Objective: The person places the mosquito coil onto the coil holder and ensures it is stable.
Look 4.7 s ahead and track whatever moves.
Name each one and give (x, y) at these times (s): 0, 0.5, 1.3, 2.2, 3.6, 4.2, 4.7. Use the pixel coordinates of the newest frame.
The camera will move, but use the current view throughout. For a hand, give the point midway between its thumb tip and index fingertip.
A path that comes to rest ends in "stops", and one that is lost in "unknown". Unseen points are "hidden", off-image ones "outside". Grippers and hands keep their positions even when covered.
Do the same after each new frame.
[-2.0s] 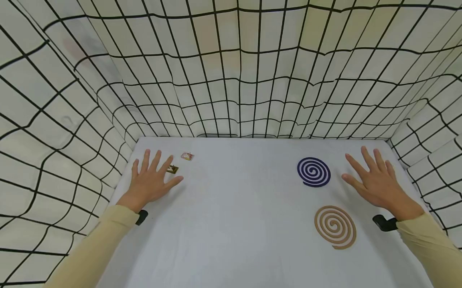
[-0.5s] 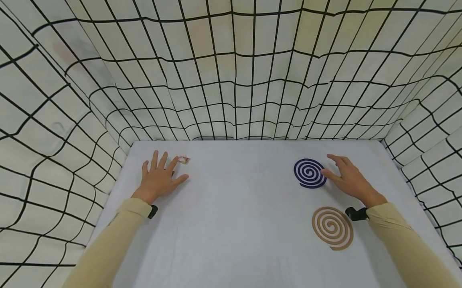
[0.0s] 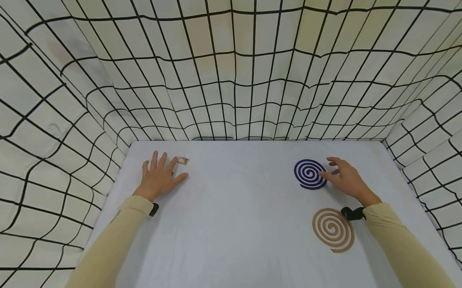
purple mosquito coil: (310, 174) (310, 174) (310, 173) (310, 174) (306, 166) (299, 163) (294, 162)
pinkish silver coil holder: (183, 160) (183, 160) (185, 161) (189, 163) (207, 165) (212, 166) (217, 168)
left hand: (173, 166) (174, 167) (175, 168) (180, 170) (199, 173) (204, 173) (209, 175)
right hand: (313, 166) (311, 169) (309, 169) (307, 167) (298, 160) (291, 157) (287, 156)

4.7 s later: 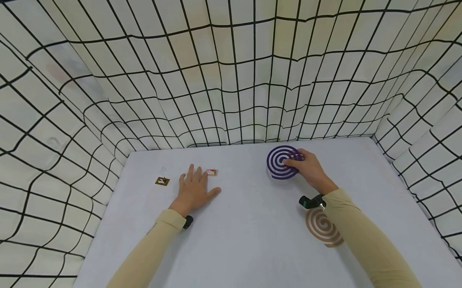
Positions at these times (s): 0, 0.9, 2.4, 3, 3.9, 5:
purple mosquito coil: (284, 162) (280, 163) (269, 163) (265, 163) (258, 165) (252, 168)
pinkish silver coil holder: (212, 172) (217, 173) (228, 174) hidden hidden hidden
left hand: (204, 180) (209, 182) (220, 183) unknown
right hand: (278, 156) (274, 156) (261, 155) (256, 157) (251, 157) (243, 161)

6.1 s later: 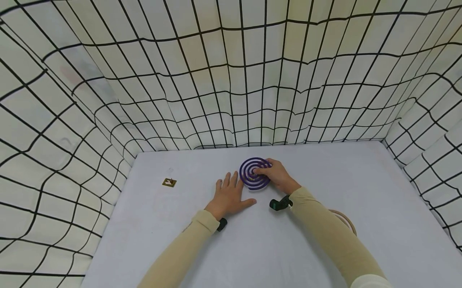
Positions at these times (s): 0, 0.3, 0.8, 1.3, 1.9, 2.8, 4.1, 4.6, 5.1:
right hand: (249, 165) (250, 166) (250, 166) (250, 166) (249, 167) (250, 166) (251, 165) (257, 162) (263, 162)

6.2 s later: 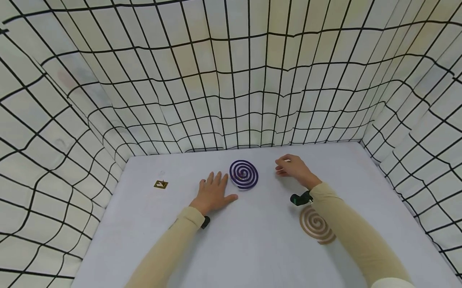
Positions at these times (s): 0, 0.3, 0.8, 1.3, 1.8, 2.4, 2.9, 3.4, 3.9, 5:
left hand: (223, 185) (218, 186) (204, 188) (183, 183) (161, 182) (152, 186) (153, 191) (154, 193) (154, 193) (159, 198)
right hand: (268, 161) (273, 164) (281, 174) (296, 186) (308, 196) (314, 208) (313, 212) (312, 214) (312, 214) (314, 209)

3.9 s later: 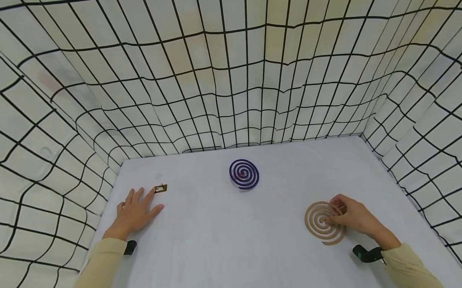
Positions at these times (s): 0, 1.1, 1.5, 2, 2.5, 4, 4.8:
tan mosquito coil: (326, 222) (325, 217) (325, 212) (323, 205) (318, 201) (299, 195) (288, 198)
gold coil holder: (160, 189) (166, 193) (170, 195) (177, 198) (182, 201) (202, 204) (212, 207)
left hand: (151, 197) (157, 202) (161, 205) (167, 208) (171, 211) (190, 214) (200, 217)
right hand: (316, 212) (317, 207) (318, 203) (317, 198) (312, 194) (293, 189) (284, 191)

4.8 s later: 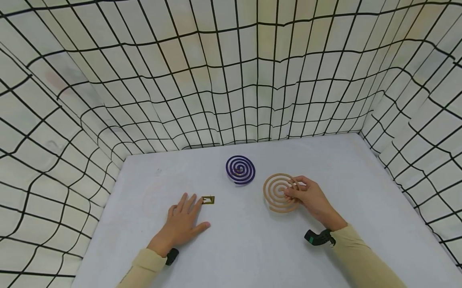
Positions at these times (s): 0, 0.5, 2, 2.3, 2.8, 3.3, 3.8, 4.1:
tan mosquito coil: (282, 193) (275, 194) (261, 199) (258, 200) (256, 198) (255, 199) (253, 199) (251, 201)
gold coil holder: (208, 200) (212, 200) (228, 205) (231, 205) (233, 205) (235, 205) (236, 205) (239, 206)
left hand: (197, 210) (202, 211) (217, 215) (220, 215) (222, 216) (224, 216) (225, 216) (227, 217)
right hand: (278, 186) (271, 188) (256, 192) (253, 193) (249, 191) (248, 191) (244, 191) (243, 191)

